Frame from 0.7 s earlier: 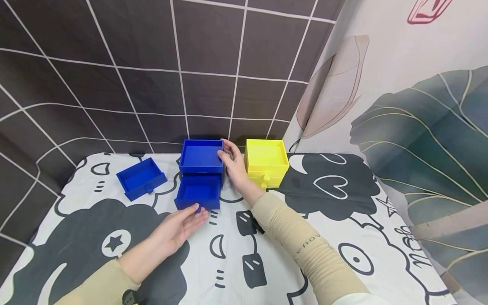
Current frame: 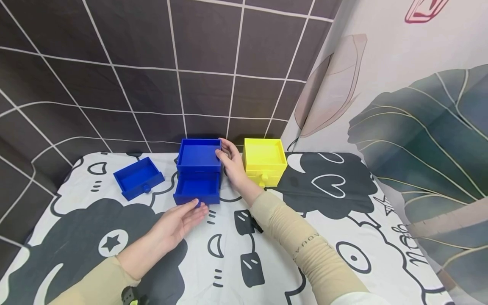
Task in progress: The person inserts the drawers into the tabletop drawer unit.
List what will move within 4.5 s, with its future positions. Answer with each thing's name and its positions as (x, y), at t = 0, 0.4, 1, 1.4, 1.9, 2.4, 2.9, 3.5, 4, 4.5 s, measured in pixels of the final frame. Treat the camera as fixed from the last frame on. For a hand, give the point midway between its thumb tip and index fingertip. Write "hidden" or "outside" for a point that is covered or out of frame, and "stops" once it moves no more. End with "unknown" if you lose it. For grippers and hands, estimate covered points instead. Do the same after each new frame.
blue plastic drawer with knob: (197, 188) (199, 187) (198, 184) (199, 181) (200, 177) stops
left hand: (203, 202) (205, 200) (205, 193) (205, 188) (205, 178) (207, 176) (206, 177) (189, 181) (166, 184) (155, 193)

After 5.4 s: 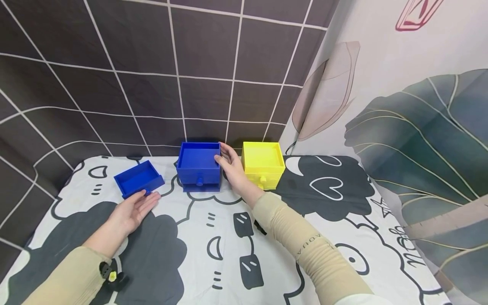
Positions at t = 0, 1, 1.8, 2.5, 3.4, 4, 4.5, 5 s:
blue plastic drawer with knob: (139, 180) (140, 183) (148, 195) (167, 209) (193, 208) (199, 202) stops
left hand: (150, 189) (146, 192) (154, 210) (173, 227) (198, 226) (204, 216) (206, 211) (203, 212)

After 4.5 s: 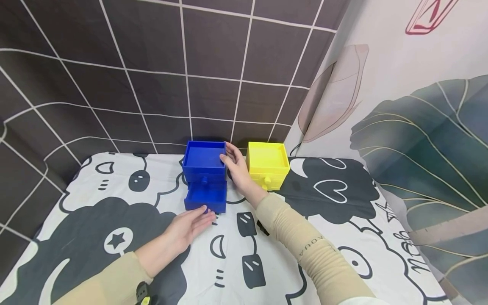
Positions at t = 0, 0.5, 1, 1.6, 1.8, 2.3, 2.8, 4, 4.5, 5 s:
blue plastic drawer with knob: (206, 197) (203, 197) (202, 197) (203, 195) (202, 195) (203, 194) (204, 191) (206, 185) stops
left hand: (210, 209) (207, 211) (206, 211) (208, 207) (207, 205) (208, 205) (209, 199) (209, 186) (204, 191) (189, 198)
right hand: (225, 149) (225, 149) (225, 149) (225, 149) (225, 149) (225, 149) (225, 149) (225, 149) (226, 151) (228, 163)

